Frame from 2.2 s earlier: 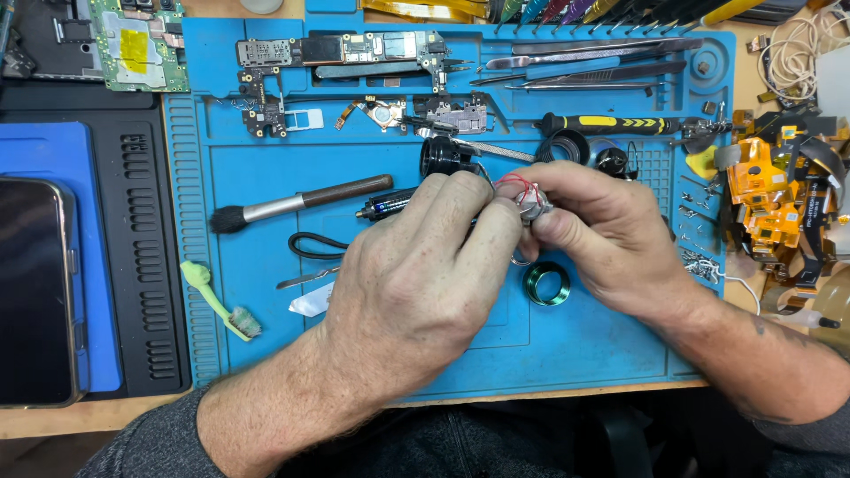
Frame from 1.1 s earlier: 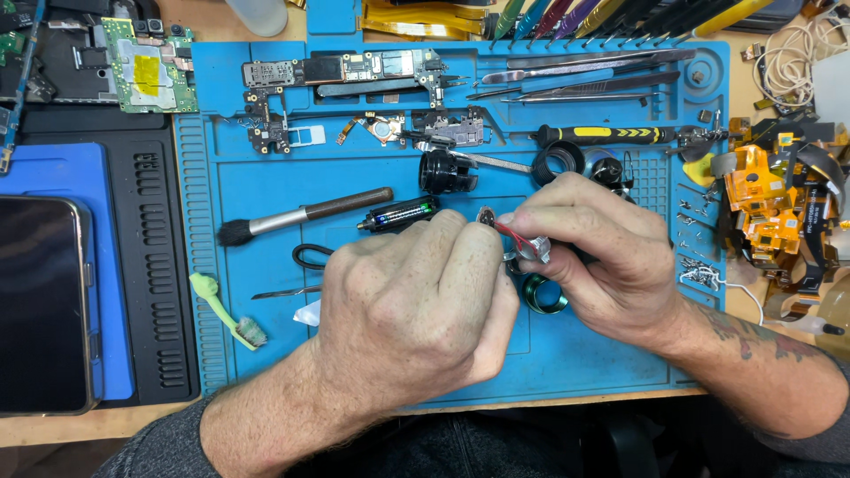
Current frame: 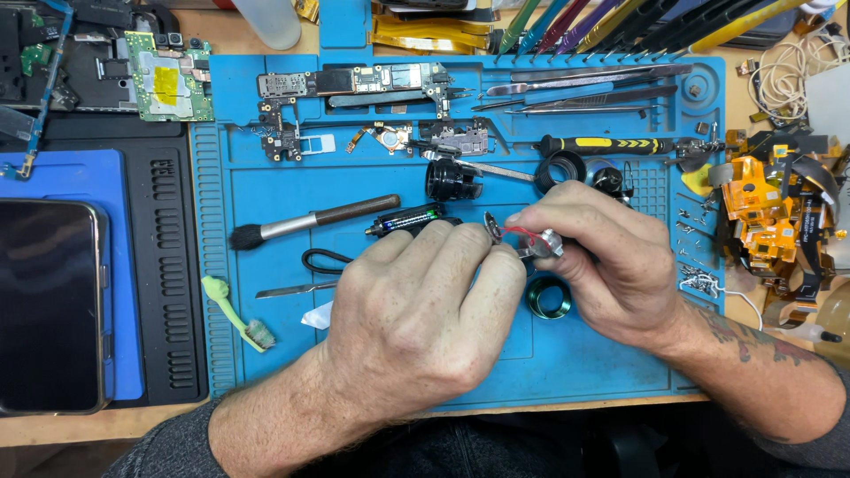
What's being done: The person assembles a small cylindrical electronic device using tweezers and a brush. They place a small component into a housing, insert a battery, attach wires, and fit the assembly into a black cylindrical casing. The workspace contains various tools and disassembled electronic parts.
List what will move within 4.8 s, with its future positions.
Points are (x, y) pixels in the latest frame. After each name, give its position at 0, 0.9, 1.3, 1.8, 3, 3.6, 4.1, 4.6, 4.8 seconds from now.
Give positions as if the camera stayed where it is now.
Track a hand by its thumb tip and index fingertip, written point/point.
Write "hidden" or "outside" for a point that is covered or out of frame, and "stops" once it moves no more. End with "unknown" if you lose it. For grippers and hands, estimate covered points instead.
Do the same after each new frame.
silver LED module with red wires: (543, 244) (536, 246) (523, 251) (518, 246) (519, 232) (526, 255) (526, 263) (510, 269) (513, 275)
flat metal spudger: (297, 289) (284, 288) (287, 270) (304, 287) (312, 254) (316, 239) (308, 244) (308, 233) (316, 222)
left hand: (506, 247)/(487, 285) (510, 263)/(485, 282) (503, 251)/(481, 287) (522, 260)/(481, 278) (458, 254)/(472, 259) (482, 262)/(474, 263) (499, 271)/(481, 260) (463, 279)/(460, 267) (449, 290)/(471, 269)
right hand: (540, 258)/(517, 220) (532, 253)/(512, 223) (523, 256)/(507, 230) (512, 250)/(500, 225) (511, 249)/(497, 211) (520, 270)/(511, 263) (519, 284)/(510, 265) (503, 300)/(493, 262) (503, 299)/(505, 283)

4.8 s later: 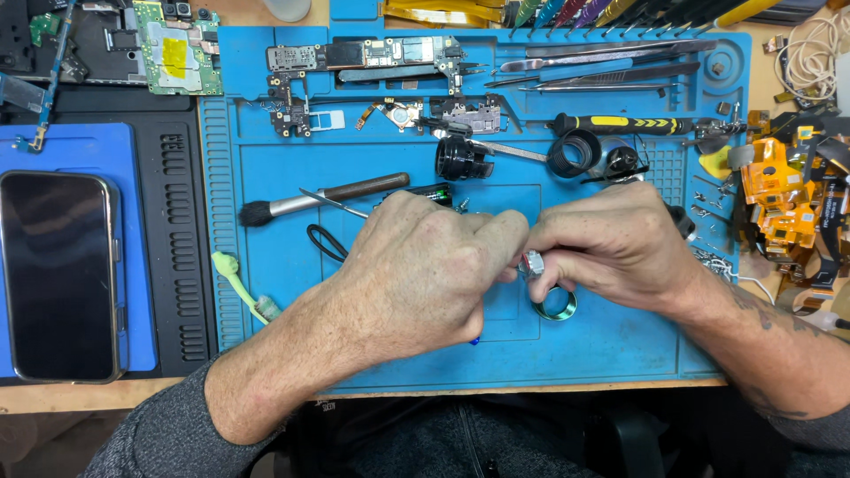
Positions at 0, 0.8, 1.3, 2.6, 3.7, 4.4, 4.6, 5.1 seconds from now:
silver LED module with red wires: (533, 263) (531, 255) (547, 216) (550, 205) (548, 244) (550, 239) (552, 234) (558, 238)
flat metal spudger: (339, 206) (333, 229) hidden (232, 298) stops
left hand: (467, 278)/(490, 256) (463, 290)/(484, 256) (379, 225)/(341, 236) (431, 248)/(451, 221) (478, 240)/(528, 227) (465, 245)/(507, 249) (469, 247)/(503, 255) (490, 249)/(507, 259)
right hand: (522, 287)/(524, 271) (518, 278)/(525, 269) (530, 233)/(528, 196) (547, 221)/(525, 185) (522, 248)/(530, 221) (526, 265)/(542, 211) (527, 262)/(545, 208) (533, 263)/(549, 212)

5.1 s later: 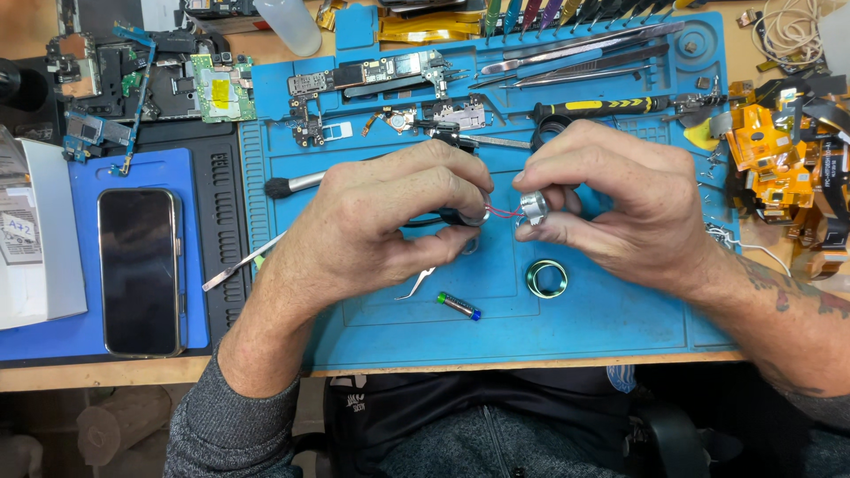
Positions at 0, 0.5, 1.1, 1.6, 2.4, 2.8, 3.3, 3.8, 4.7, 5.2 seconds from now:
silver LED module with red wires: (533, 207) (532, 195) (583, 148) (582, 159) (619, 99) (611, 107) (591, 121) (567, 143) (568, 152) (569, 160)
round silver metal cap: (474, 216) (474, 206) (455, 205) (439, 208) hidden hidden hidden hidden hidden hidden
thin silver ring: (527, 226) (527, 226) (527, 226) (527, 226) (527, 226) (542, 234) (516, 170) (522, 178) stops
left hand: (468, 218)/(477, 220) (475, 218)/(489, 196) (464, 232)/(456, 196) (444, 233)/(442, 201) (497, 231)/(483, 210) (531, 211)/(509, 236) (501, 156)/(513, 159) (508, 165)/(511, 159) (508, 173)/(528, 162) (513, 182)/(518, 169)
right hand: (514, 232)/(522, 185) (514, 215)/(522, 175) (602, 151)/(568, 146) (594, 179)/(568, 150) (658, 67)/(594, 117) (643, 82)/(583, 125) (608, 115)/(584, 130) (574, 139)/(558, 151) (541, 191)/(552, 140) (543, 191)/(544, 146)

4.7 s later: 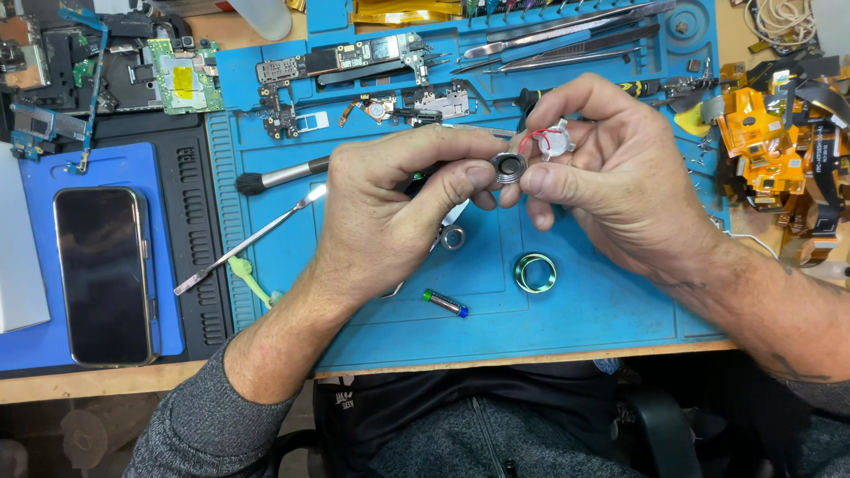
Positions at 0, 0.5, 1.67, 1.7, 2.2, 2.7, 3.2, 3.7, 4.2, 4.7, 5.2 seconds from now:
silver LED module with red wires: (552, 139) (553, 148) (549, 142) (545, 145) (530, 205) hidden hidden hidden (502, 184) stops
thin silver ring: (507, 170) (506, 172) (445, 205) (447, 212) (485, 264) (471, 272) stops
clear round lens: (453, 238) (453, 238) (453, 238) (453, 238) (453, 238) (453, 238) (454, 255) (490, 210) (537, 151) (557, 129) (540, 127)
black notched cylindrical housing: (436, 138) (436, 138) (436, 138) (436, 138) (436, 138) (436, 138) (436, 138) (429, 145) (453, 160) (459, 170) (454, 178)
left hand: (489, 164)/(510, 151) (494, 173)/(499, 158) (432, 197)/(433, 189) (433, 200)/(435, 190) (455, 253)/(436, 262) (394, 161)/(373, 175) (387, 150)/(385, 114) (434, 171)/(405, 140) (430, 191)/(456, 147) (476, 203)/(470, 153) (485, 217)/(466, 152)
right hand: (525, 181)/(535, 127) (527, 181)/(527, 133) (523, 158)/(515, 139) (520, 161)/(513, 141) (501, 219)/(509, 217) (495, 201)/(488, 195) (466, 250)/(451, 251) (460, 253)/(454, 244) (541, 156)/(554, 139) (570, 135)/(562, 117) (536, 139)/(522, 108)

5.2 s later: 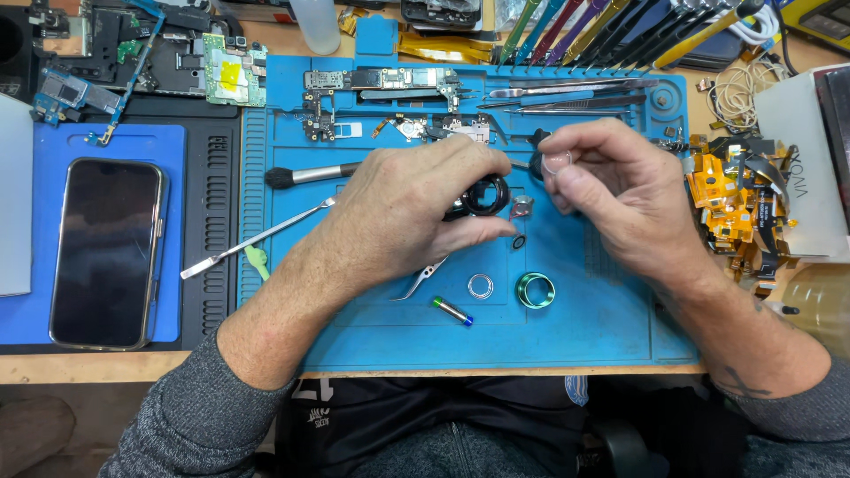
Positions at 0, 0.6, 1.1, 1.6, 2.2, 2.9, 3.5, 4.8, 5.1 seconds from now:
thin silver ring: (481, 285) (481, 285) (481, 285) (481, 285) (481, 285) (480, 270) (501, 229) stops
clear round lens: (556, 163) (553, 219) (547, 209) (569, 170) hidden hidden hidden hidden hidden
black notched cylindrical housing: (485, 195) (505, 219) (510, 229) (497, 251) (498, 234) (497, 231) (497, 235) (493, 236) (501, 234)
left hand: (512, 231)/(503, 173) (526, 256)/(515, 197) (523, 262)/(519, 206) (483, 285)/(499, 238) (490, 276)/(458, 267) (446, 279)/(439, 293) (502, 215)/(491, 226) (461, 216)/(473, 215) (455, 200)/(473, 196)
right hand: (557, 172)/(546, 145) (553, 219)/(533, 203) (550, 212)/(566, 206) (576, 168)/(581, 150) (515, 253)/(497, 212) (506, 243)/(502, 207) (499, 253)/(513, 218) (503, 247)/(508, 218) (517, 250)/(503, 195)

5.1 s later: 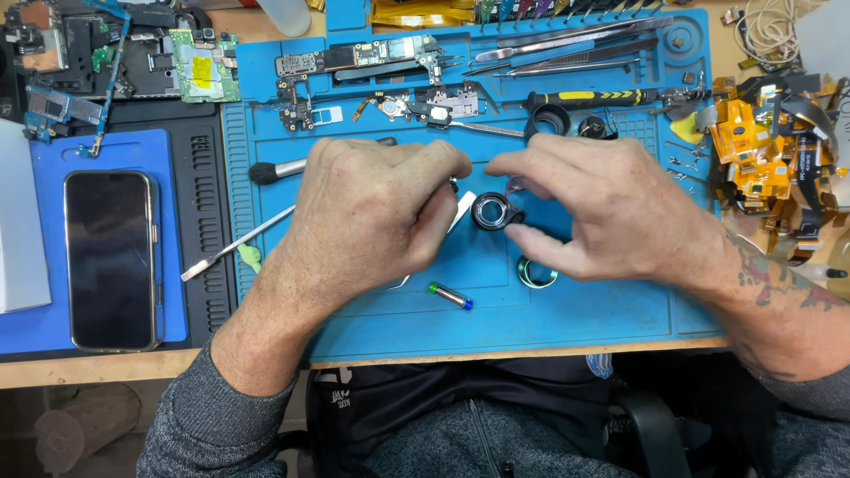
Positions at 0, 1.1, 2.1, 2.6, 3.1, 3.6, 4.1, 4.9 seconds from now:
clear round lens: hidden hidden hidden hidden hidden (567, 148) (562, 180) (531, 204)
black ribbed cylindrical sleeve: (547, 123) (547, 123) (547, 123) (547, 128) (526, 191) (482, 158) (486, 181) (520, 213)
left hand: (436, 183)/(453, 178) (408, 146)/(439, 140) (411, 148)/(434, 139) (422, 141)/(435, 136) (519, 242)/(519, 148) (457, 140)/(467, 173) (501, 185)/(504, 143) (539, 241)/(532, 168)
right hand: (514, 230)/(493, 172) (519, 220)/(520, 200) (654, 50)/(618, 52) (547, 142)/(553, 125) (549, 202)/(541, 182) (563, 141)/(544, 119) (554, 177)/(562, 163) (534, 204)/(536, 133)

